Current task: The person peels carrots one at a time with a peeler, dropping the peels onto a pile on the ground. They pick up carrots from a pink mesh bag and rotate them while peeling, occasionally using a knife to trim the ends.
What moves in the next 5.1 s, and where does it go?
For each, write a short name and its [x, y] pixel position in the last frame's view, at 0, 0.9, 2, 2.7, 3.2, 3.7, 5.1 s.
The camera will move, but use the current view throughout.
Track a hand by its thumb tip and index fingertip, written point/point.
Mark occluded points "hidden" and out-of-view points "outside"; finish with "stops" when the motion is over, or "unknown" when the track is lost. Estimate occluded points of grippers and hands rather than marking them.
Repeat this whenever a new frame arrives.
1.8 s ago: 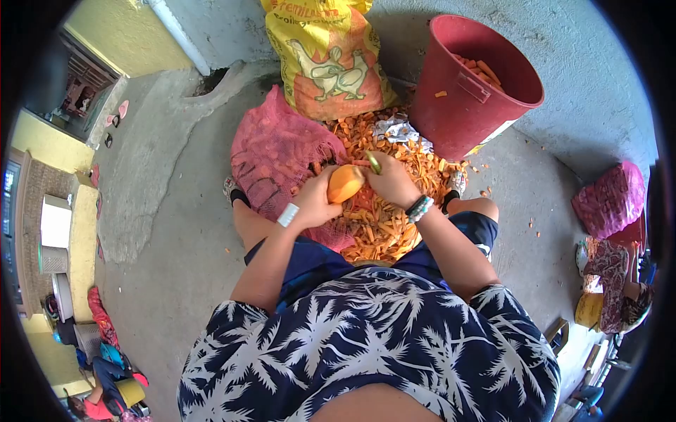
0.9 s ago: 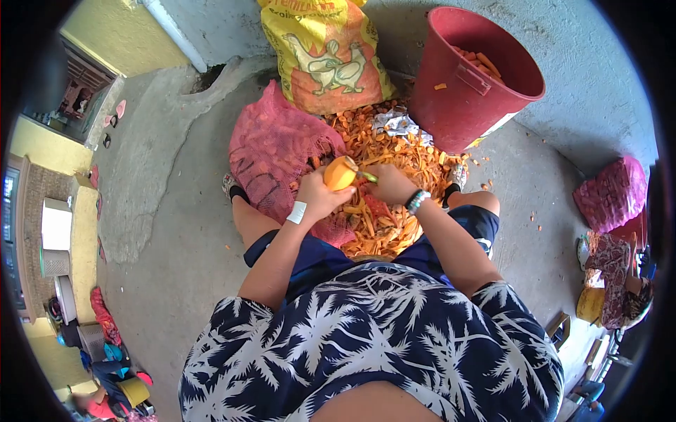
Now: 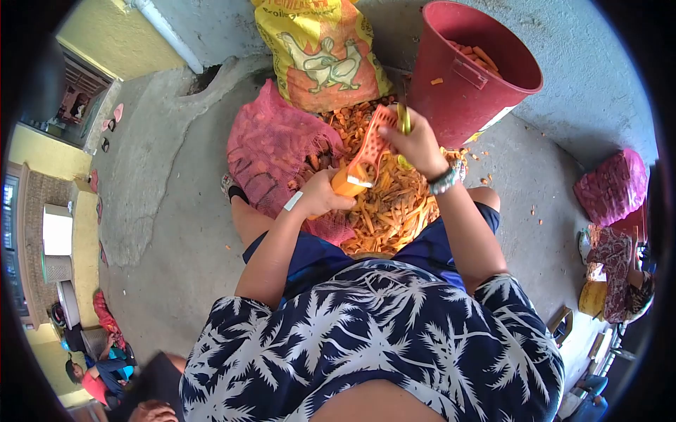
thick peeled carrot: [348, 181] [330, 173] [333, 207] [481, 55] [481, 55] hidden hidden
slender carrot: hidden hidden hidden hidden hidden [329, 150] [345, 156]
orange plastic peeler: [373, 142] [399, 187] [402, 184] [382, 172] [380, 166] [382, 175] [399, 162]
knife with yellow-green handle: [402, 124] [418, 168] [423, 173] [406, 157] [401, 156] [406, 161] [445, 163]
left hand: [353, 204]/[354, 185] [341, 177]/[341, 165] [339, 194]/[341, 195] [310, 174]/[308, 178] [309, 187]/[305, 181] [321, 145]/[340, 145] [332, 149]/[353, 153]
right hand: [387, 125]/[390, 114] [405, 178]/[413, 170] [408, 176]/[415, 172] [390, 166]/[393, 164] [387, 161]/[388, 158] [390, 167]/[392, 163] [420, 157]/[421, 150]

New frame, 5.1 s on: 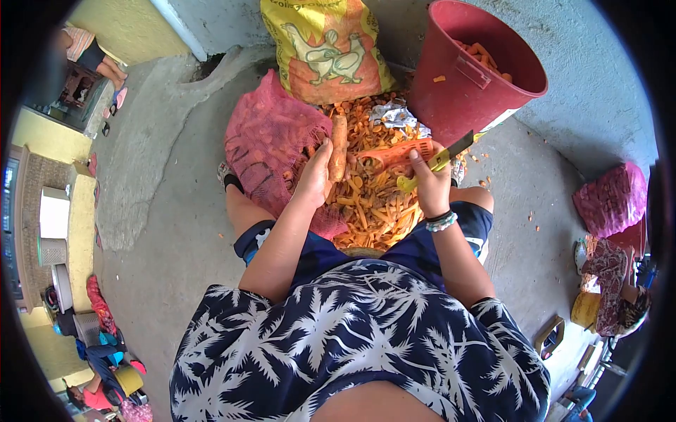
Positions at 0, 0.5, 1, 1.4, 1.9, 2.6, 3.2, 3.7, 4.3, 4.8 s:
slender carrot: [338, 148] [349, 146] [353, 164] [344, 148] [345, 150] [349, 160] [351, 149] [339, 149] [338, 150] [352, 162]
orange plastic peeler: [393, 156] [373, 147] [403, 96] [367, 139] [403, 109] [409, 107] [371, 146] [378, 143] [379, 128] [397, 103]
knife with yellow-green handle: [440, 159] [411, 133] [428, 104] [396, 124] [433, 111] [434, 107] [400, 129] [412, 138] [415, 123] [420, 97]
left hand: [325, 139]/[347, 145] [337, 140]/[347, 130] [343, 156]/[355, 151] [313, 132]/[342, 133] [325, 136]/[350, 138] [336, 145]/[350, 153] [337, 142]/[345, 132] [330, 138]/[341, 137] [328, 138]/[343, 138] [341, 143]/[360, 150]
right hand: [414, 152]/[417, 145] [379, 145]/[386, 133] [412, 95]/[420, 92] [371, 138]/[381, 119] [404, 107]/[416, 102] [415, 107]/[426, 102] [374, 146]/[381, 126] [381, 143]/[392, 133] [384, 125]/[395, 118] [395, 105]/[403, 91]

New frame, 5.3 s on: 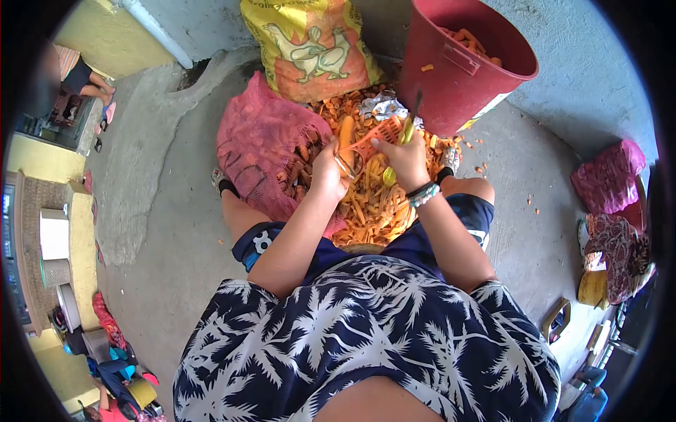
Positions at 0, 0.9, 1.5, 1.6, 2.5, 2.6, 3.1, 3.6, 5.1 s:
slender carrot: [345, 142] [351, 160] [350, 143] [349, 150] [347, 159] [340, 154] [352, 152] [352, 157] [331, 154]
orange plastic peeler: [373, 139] [392, 105] [373, 140] [371, 123] [398, 93] [397, 96] [370, 146] [418, 111] [408, 155]
knife with yellow-green handle: [407, 131] [418, 102] [405, 129] [400, 111] [423, 88] [429, 94] [401, 135] [452, 118] [432, 146]
left hand: [333, 135]/[350, 132] [340, 144]/[356, 152] [335, 135]/[349, 134] [339, 140]/[352, 142] [335, 147]/[354, 154] [329, 143]/[350, 149] [338, 139]/[356, 144] [355, 153]/[361, 144] [331, 156]/[329, 135]
right hand: [374, 140]/[384, 128] [390, 109]/[401, 98] [378, 134]/[389, 120] [374, 126]/[380, 106] [398, 92]/[406, 79] [401, 95]/[409, 87] [371, 148]/[379, 132] [427, 108]/[433, 113] [409, 151]/[419, 143]

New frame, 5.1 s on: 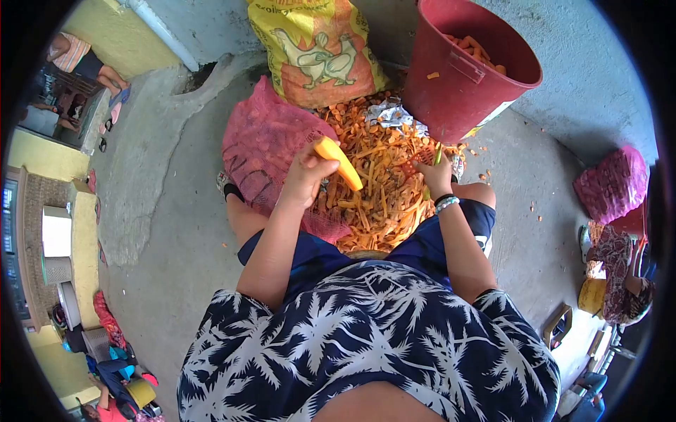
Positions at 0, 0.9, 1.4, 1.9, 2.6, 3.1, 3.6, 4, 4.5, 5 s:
slender carrot: [339, 162] [350, 174] [351, 178] [354, 179] [354, 193] [363, 147] hidden hidden hidden hidden
orange plastic peeler: [414, 164] [421, 126] [414, 138] [385, 156] [386, 167] [408, 172] [390, 169] [375, 159] [361, 156] [364, 156]
knife with yellow-green handle: [437, 155] [442, 127] [437, 138] [421, 149] [413, 159] [426, 162] [408, 161] [392, 154] [383, 148] [385, 150]
left hand: [340, 164]/[338, 144] [360, 179]/[353, 174] [346, 177]/[343, 171] [362, 179]/[355, 175] [357, 196]/[352, 190] [368, 157]/[363, 152] [319, 134]/[313, 141] [324, 178]/[323, 182] [318, 138]/[313, 135] [333, 136]/[325, 132]
right hand: [415, 159]/[425, 151] [413, 127]/[423, 119] [413, 136]/[422, 129] [392, 151]/[398, 144] [391, 165]/[399, 158] [410, 168]/[423, 162] [390, 165]/[403, 158] [373, 156]/[387, 151] [363, 153]/[370, 150] [366, 153]/[373, 151]

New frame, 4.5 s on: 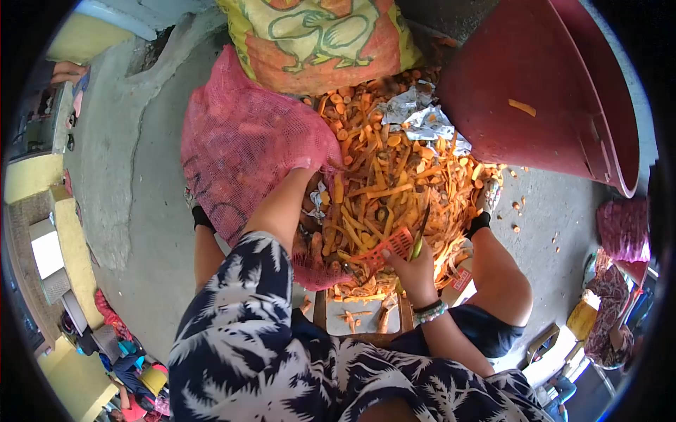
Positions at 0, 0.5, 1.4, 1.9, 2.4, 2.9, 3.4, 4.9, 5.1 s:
large stout carrot: hidden hidden [311, 285] [363, 318] [344, 350] [333, 356] [331, 345] [367, 361] [357, 361]
orange plastic peeler: [380, 253] [384, 255] [412, 260] [443, 338] [491, 261] [477, 301] [390, 369] [516, 259] [399, 372]
knife with yellow-green handle: [417, 243] [421, 248] [443, 260] [498, 334] [536, 262] [545, 297] [466, 363] [571, 257] [473, 363]
left hand: [310, 152]/[302, 146] [332, 157]/[320, 147] [293, 289]/[309, 277] [343, 319]/[368, 290] [316, 352]/[345, 328] [298, 358]/[338, 336] [305, 345]/[343, 327] [338, 366]/[369, 342] [330, 367]/[368, 345]
right hand: [385, 251]/[396, 240] [389, 253]/[400, 243] [414, 261]/[425, 247] [449, 344]/[472, 319] [488, 269]/[510, 249] [476, 317]/[514, 273] [404, 376]/[435, 350] [520, 262]/[556, 233] [411, 376]/[443, 353]

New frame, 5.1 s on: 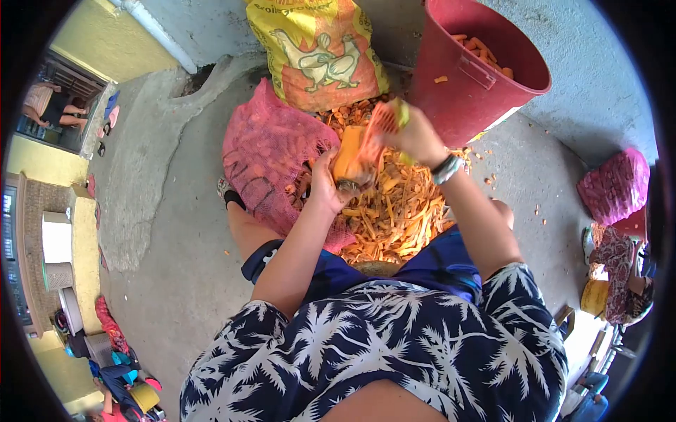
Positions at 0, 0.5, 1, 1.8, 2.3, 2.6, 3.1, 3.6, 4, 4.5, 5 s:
large stout carrot: [352, 156] [357, 160] [358, 162] [360, 162] [359, 168] [355, 173] [360, 189] [351, 191] [357, 194] [350, 181] [366, 194]
orange plastic peeler: [372, 138] [370, 147] [377, 120] [374, 147] [390, 111] [377, 148] [401, 134] [408, 155] [418, 155] [381, 211] [377, 212]
knife with yellow-green handle: [402, 116] [394, 121] [404, 105] [402, 123] [417, 100] [405, 125] [427, 129] [428, 143] [427, 143] [389, 188] hidden
left hand: [336, 146]/[357, 146] [344, 145]/[361, 146] [342, 147]/[358, 148] [347, 151]/[365, 154] [343, 151]/[364, 156] [336, 151]/[363, 157] [360, 211]/[353, 177] [342, 206]/[340, 179] [352, 209]/[349, 181] [342, 194]/[337, 167] [361, 206]/[360, 175]
right hand: [378, 135]/[382, 108] [374, 142]/[377, 116] [378, 125]/[385, 100] [376, 147]/[379, 116] [390, 113]/[395, 95] [376, 150]/[384, 118] [400, 134]/[408, 122] [410, 151]/[418, 148] [414, 147]/[422, 145] [378, 204]/[386, 192] [368, 201]/[376, 191]

